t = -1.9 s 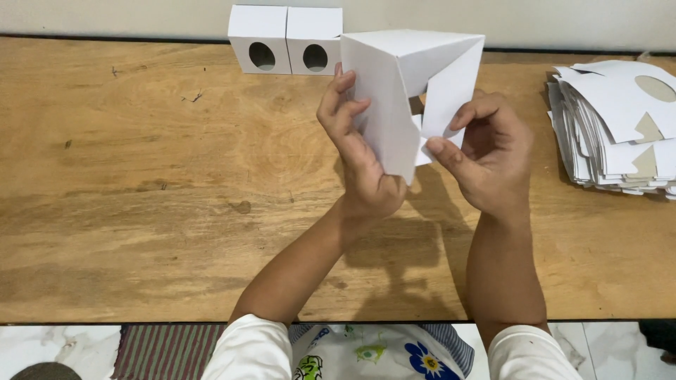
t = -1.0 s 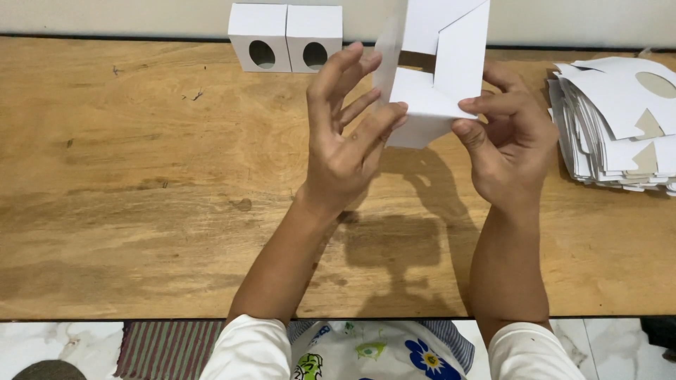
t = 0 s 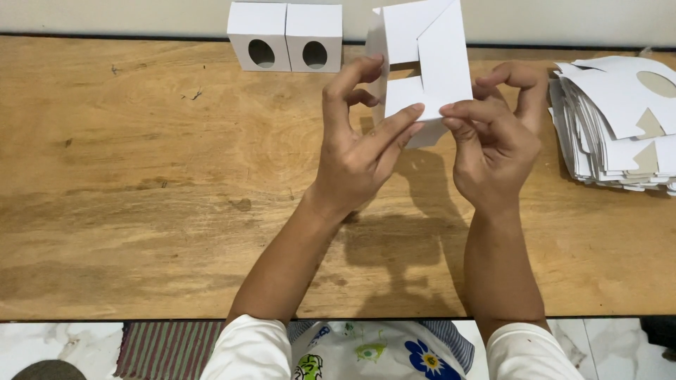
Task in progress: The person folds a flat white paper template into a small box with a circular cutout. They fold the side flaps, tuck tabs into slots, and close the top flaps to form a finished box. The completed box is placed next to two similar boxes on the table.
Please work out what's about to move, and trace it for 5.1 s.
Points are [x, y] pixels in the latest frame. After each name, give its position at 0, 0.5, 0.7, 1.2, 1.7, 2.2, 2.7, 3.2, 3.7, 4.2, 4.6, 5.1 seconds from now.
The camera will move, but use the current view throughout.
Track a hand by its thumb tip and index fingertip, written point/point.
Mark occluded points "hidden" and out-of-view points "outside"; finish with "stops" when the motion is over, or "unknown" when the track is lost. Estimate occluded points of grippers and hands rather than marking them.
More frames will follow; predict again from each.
white paper box with round cutout: [419, 72] [421, 68] [429, 66] [428, 68] [419, 81] [429, 119] [423, 118] [415, 139] [430, 157] [416, 127] [428, 97] [412, 88]
left hand: [417, 118]/[423, 103] [418, 121]/[419, 108] [413, 122]/[417, 116] [405, 123]/[402, 119] [437, 144]/[398, 74] [426, 184]/[416, 89] [412, 177]/[405, 95] [379, 190]/[397, 108] [397, 190]/[412, 95] [425, 175]/[434, 133] [409, 169]/[399, 72] [403, 133]/[404, 107]
right hand: [453, 104]/[446, 107] [445, 120]/[445, 108] [437, 123]/[445, 123] [443, 138]/[451, 99] [440, 138]/[453, 106] [484, 124]/[470, 120] [446, 136]/[456, 123] [522, 187]/[519, 100] [474, 124]/[479, 114] [474, 139]/[461, 88] [451, 131]/[459, 94] [426, 132]/[434, 109]

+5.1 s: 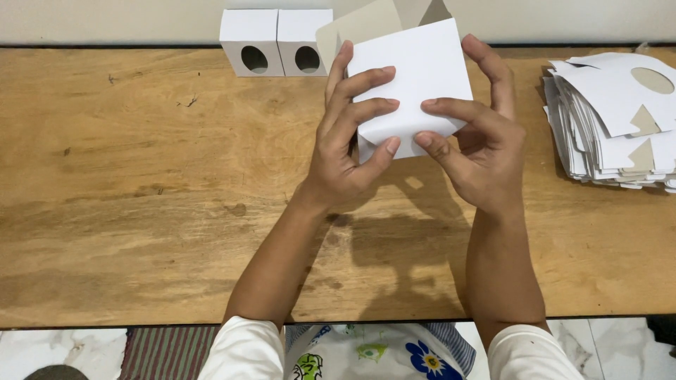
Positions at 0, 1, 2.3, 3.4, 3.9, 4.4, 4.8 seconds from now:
white paper box with round cutout: [404, 90] [396, 100] [401, 127] [405, 124] [413, 72] [425, 71] [414, 65]
left hand: [396, 135]/[395, 109] [387, 137]/[396, 130] [406, 184]/[378, 67] [404, 189]/[369, 76] [413, 133]/[349, 81] [425, 139]/[371, 91] [406, 129]/[348, 74]
right hand: [419, 134]/[426, 110] [436, 131]/[430, 116] [407, 155]/[426, 99] [433, 130]/[448, 85] [456, 99]/[495, 81] [463, 95]/[503, 90] [477, 102]/[486, 75]

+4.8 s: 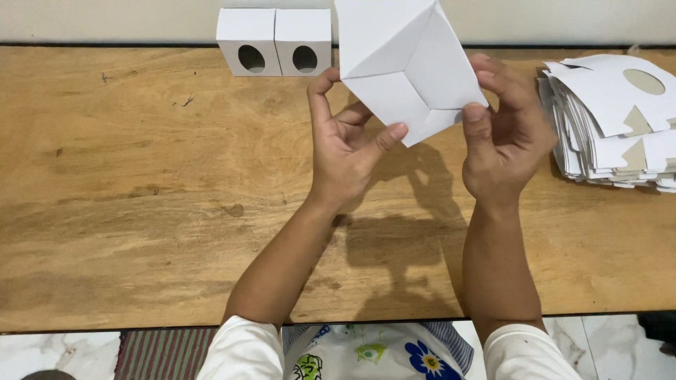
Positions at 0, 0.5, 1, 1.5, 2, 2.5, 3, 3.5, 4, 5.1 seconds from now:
white paper box with round cutout: [410, 65] [424, 65] [444, 65] [409, 86] [417, 77] [397, 86] [420, 100] [418, 91] [413, 103] [401, 105]
left hand: [402, 129]/[344, 74] [411, 137]/[363, 84] [377, 146]/[323, 64] [380, 132]/[333, 55] [377, 107]/[349, 68] [378, 145]/[330, 40] [406, 185]/[391, 96] [410, 172]/[390, 94] [416, 161]/[393, 105] [402, 148]/[380, 154]
right hand: [472, 102]/[481, 76] [470, 133]/[500, 43] [451, 137]/[503, 75] [448, 152]/[485, 84] [430, 141]/[439, 103] [396, 177]/[407, 147] [444, 155]/[469, 95] [438, 148]/[492, 80] [434, 135]/[443, 102] [423, 121]/[407, 137]

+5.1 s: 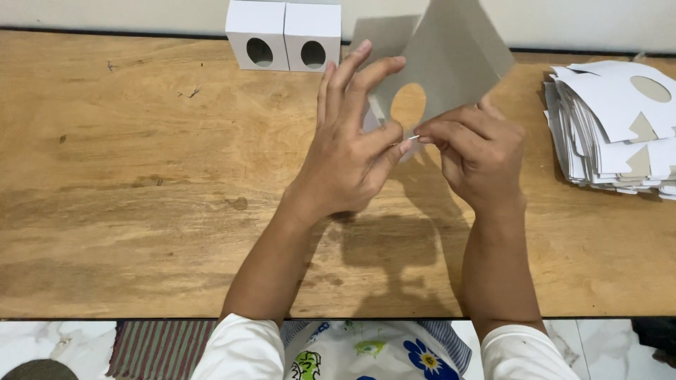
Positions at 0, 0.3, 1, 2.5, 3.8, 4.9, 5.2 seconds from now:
white paper box with round cutout: [417, 100] [397, 104] [390, 119] [421, 104] [415, 99] [422, 113] [420, 113]
left hand: [418, 143]/[393, 149] [405, 139]/[384, 151] [373, 123]/[317, 43] [433, 150]/[403, 74] [401, 115]/[388, 118] [421, 158]/[420, 86] [418, 162]/[411, 82]
right hand: [437, 117]/[421, 133] [438, 115]/[419, 119] [473, 111]/[445, 124] [409, 137]/[436, 93] [416, 122]/[421, 118] [415, 140]/[414, 104] [411, 139]/[423, 113]

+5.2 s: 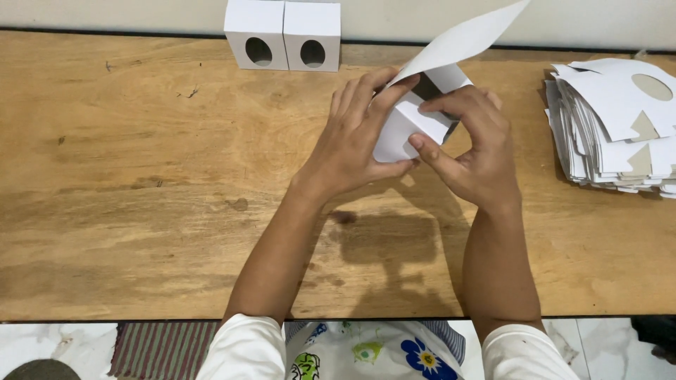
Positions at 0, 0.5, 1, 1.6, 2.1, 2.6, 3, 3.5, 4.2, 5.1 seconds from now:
white paper box with round cutout: [420, 111] [413, 103] [416, 140] [410, 129] [427, 135] [430, 134] [418, 170] [413, 167] [411, 163] [425, 147]
left hand: [419, 160]/[412, 80] [414, 160]/[398, 74] [404, 197]/[424, 104] [388, 173]/[394, 90] [373, 176]/[380, 87] [373, 181]/[378, 86] [374, 193]/[405, 123] [365, 195]/[396, 121] [362, 194]/[390, 112] [372, 179]/[365, 60]
right hand: [412, 138]/[424, 111] [420, 158]/[429, 107] [435, 136]/[455, 126] [439, 108]/[449, 101] [494, 180]/[469, 114] [499, 180]/[475, 102] [471, 231]/[436, 160] [461, 223]/[454, 147] [459, 217]/[439, 144] [481, 178]/[544, 74]

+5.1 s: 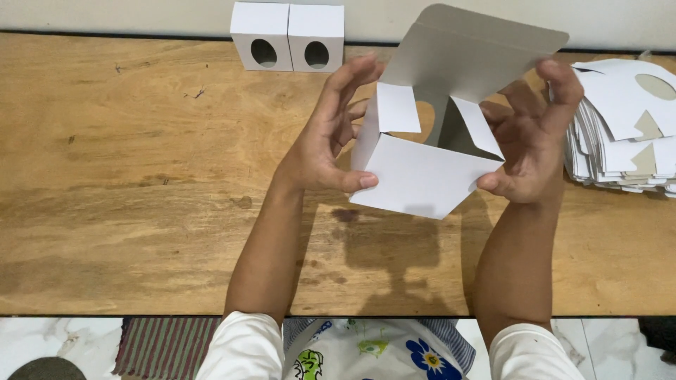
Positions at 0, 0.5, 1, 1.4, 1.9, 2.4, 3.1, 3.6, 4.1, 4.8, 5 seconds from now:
white paper box with round cutout: [427, 146] [430, 147] [426, 150] [430, 148] [420, 160] [419, 159] [424, 154] [435, 145] [425, 143] stops
left hand: [375, 178]/[368, 60] [377, 182]/[392, 100] [375, 186]/[390, 103] [377, 187]/[394, 100] [374, 191]/[400, 116] [372, 192]/[399, 112] [376, 188]/[376, 71] [402, 164]/[408, 99] [403, 171]/[410, 129] [408, 170]/[419, 115] [408, 169]/[421, 111]
right hand: [482, 177]/[544, 74] [487, 184]/[477, 119] [485, 186]/[471, 126] [487, 186]/[474, 119] [469, 197]/[446, 150] [465, 194]/[446, 145] [483, 189]/[542, 123] [493, 167]/[480, 122] [470, 165]/[472, 139] [457, 176]/[450, 131] [461, 173]/[452, 131]

